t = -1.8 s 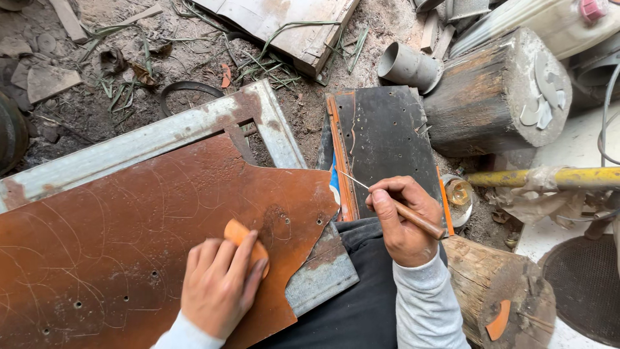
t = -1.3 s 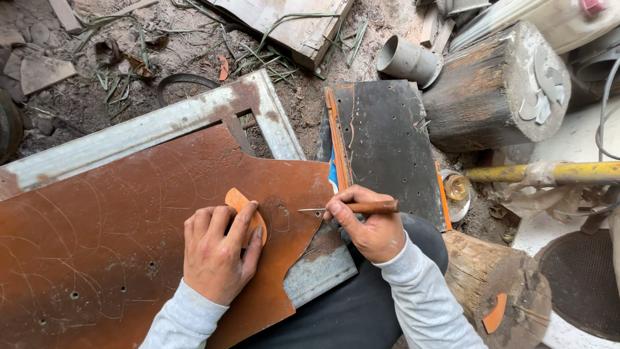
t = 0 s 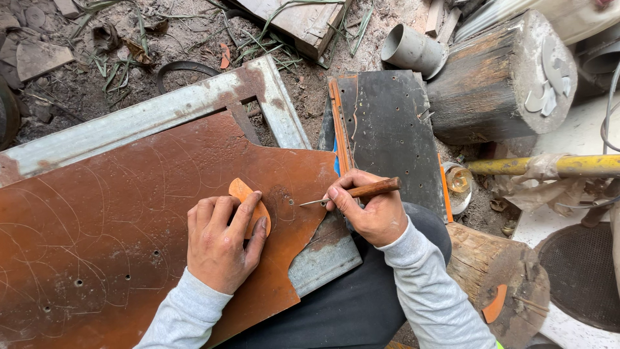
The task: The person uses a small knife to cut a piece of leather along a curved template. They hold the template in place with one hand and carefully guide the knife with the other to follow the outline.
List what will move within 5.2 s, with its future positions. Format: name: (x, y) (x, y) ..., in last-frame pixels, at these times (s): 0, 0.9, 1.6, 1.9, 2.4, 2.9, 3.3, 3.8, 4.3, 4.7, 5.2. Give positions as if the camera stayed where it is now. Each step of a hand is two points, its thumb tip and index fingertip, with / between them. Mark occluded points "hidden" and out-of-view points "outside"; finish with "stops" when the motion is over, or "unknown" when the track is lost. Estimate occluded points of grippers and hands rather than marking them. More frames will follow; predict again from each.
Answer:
small wooden-handled knife: (353, 193) (373, 191) (428, 166) (433, 168) (340, 242) (416, 190) (371, 170) (324, 125) (325, 212) (227, 306) (224, 298)
curved orange template: (251, 206) (250, 205) (240, 212) (225, 251) (302, 278) outside outside outside outside outside outside
large brown leather sheet: (136, 236) (136, 236) (136, 236) (136, 236) (136, 236) (136, 236) (167, 252) (139, 241) (166, 241) (129, 290) (129, 290)
left hand: (262, 220)/(256, 193) (262, 220)/(256, 191) (247, 239)/(234, 208) (221, 281)/(215, 254) (289, 281)/(297, 274) (89, 320)/(110, 330) (25, 325)/(34, 317) (5, 341)/(15, 334) outside outside (7, 328)/(16, 316)
right hand: (332, 191)/(331, 196) (353, 186)/(349, 191) (420, 156)/(410, 143) (421, 150)/(407, 145) (314, 264)/(310, 254) (397, 174)/(394, 164) (351, 160)/(353, 155) (307, 120)/(313, 107) (310, 193)/(313, 181) (205, 285)/(210, 273) (206, 276)/(204, 274)

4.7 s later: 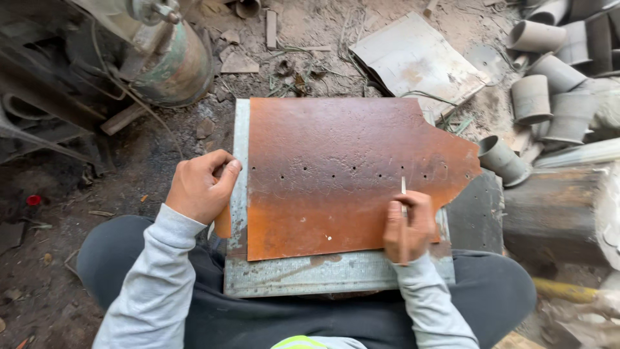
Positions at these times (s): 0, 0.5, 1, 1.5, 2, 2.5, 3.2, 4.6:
small wooden-handled knife: (404, 223) (397, 220) (403, 219) (356, 251) (332, 254) (341, 252) (300, 280) (302, 282)
curved orange template: (223, 215) (225, 222) (229, 216) (289, 231) (294, 233) (314, 225) (279, 247) (270, 252)
left hand: (236, 164)/(233, 166) (239, 176)/(236, 175) (243, 171)/(237, 172) (291, 183)/(289, 185) (232, 202)/(231, 198) (245, 222)/(246, 215) (224, 200)/(228, 192) (258, 252)/(259, 224)
right hand: (396, 200)/(401, 194) (393, 197)/(391, 196) (399, 196)/(396, 195) (330, 235)/(339, 220) (311, 236)/(314, 223) (327, 232)/(333, 226) (278, 276)/(286, 255) (291, 284)/(284, 257)

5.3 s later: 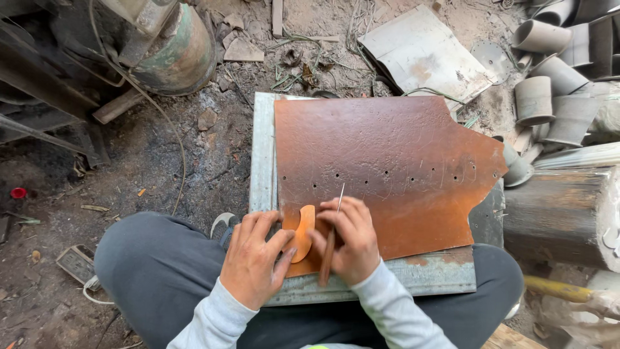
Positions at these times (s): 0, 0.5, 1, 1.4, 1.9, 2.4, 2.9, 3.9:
small wooden-handled knife: (331, 238) (320, 267) stops
left hand: (292, 251)/(290, 234) (283, 260)/(284, 225) (280, 261)/(285, 217) (277, 261)/(283, 219) (279, 261)/(278, 214) stops
right hand: (310, 230)/(321, 212) (300, 272)/(308, 239) (299, 268)/(305, 237) (302, 269)/(305, 238) (304, 268)/(303, 239) (304, 261)/(301, 232) stops

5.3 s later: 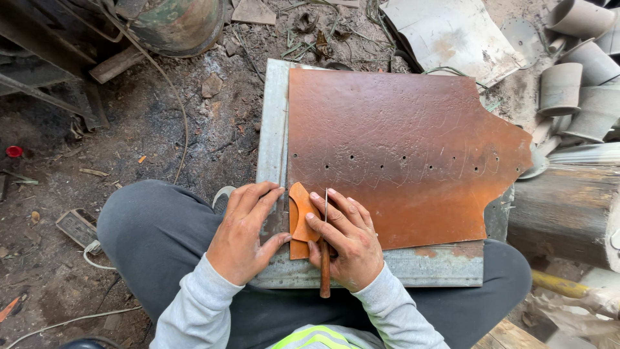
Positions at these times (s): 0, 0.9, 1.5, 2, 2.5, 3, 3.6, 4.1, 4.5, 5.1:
small wooden-handled knife: (325, 246) (325, 247) (326, 247) (327, 247) (328, 250) (329, 253) (329, 253) (333, 249) (353, 194) (352, 199)
left hand: (285, 236)/(280, 188) (272, 225)/(294, 198) (284, 236)/(300, 206) (285, 236)/(281, 191) (285, 236)/(286, 196) (286, 236)/(288, 196) (286, 236)/(285, 192) (296, 238)/(304, 202) (292, 238)/(298, 200) (291, 235)/(301, 199)

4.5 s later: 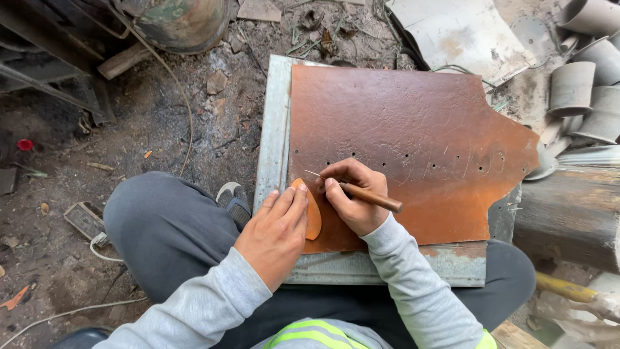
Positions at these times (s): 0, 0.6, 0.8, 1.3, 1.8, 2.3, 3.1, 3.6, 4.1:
small wooden-handled knife: (356, 192) (354, 196) (352, 201) (354, 235) (344, 247) (349, 240) (355, 199) (359, 256) (355, 299)
left hand: (294, 234)/(301, 196) (293, 231)/(304, 195) (296, 231)/(305, 197) (294, 232)/(303, 199) (282, 225)/(304, 203) (303, 235)/(305, 199) (299, 232)/(302, 202) (307, 241)/(305, 201) (308, 238)/(306, 206)
right hand: (331, 181)/(325, 177) (329, 185)/(320, 183) (329, 187)/(319, 186) (335, 213)/(329, 209) (318, 245)/(319, 222) (324, 235)/(323, 211) (332, 188)/(325, 186) (342, 235)/(336, 231) (334, 276)/(327, 269)

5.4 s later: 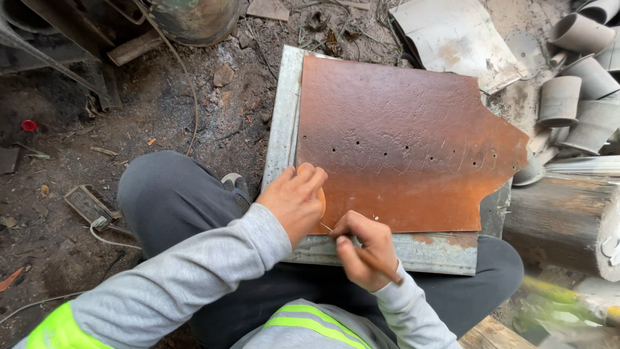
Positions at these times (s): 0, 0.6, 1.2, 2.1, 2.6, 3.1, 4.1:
small wooden-handled knife: (363, 255) (348, 137) (310, 156) (304, 151) (307, 143) (320, 119) (314, 115)
curved orange template: (320, 199) (312, 185) (313, 193) (315, 193) (314, 190) stops
left hand: (308, 212)/(304, 205) (343, 205)/(335, 175) (345, 221)/(345, 197) (350, 214)/(346, 193) (339, 205)/(337, 186) (350, 206)/(340, 179) (349, 208)/(340, 188)
right hand: (346, 239)/(341, 236) (325, 151)/(332, 148) (298, 171)/(303, 168) (293, 168)/(307, 162) (292, 150)/(297, 145) (308, 126)/(312, 132) (301, 123)/(307, 127)

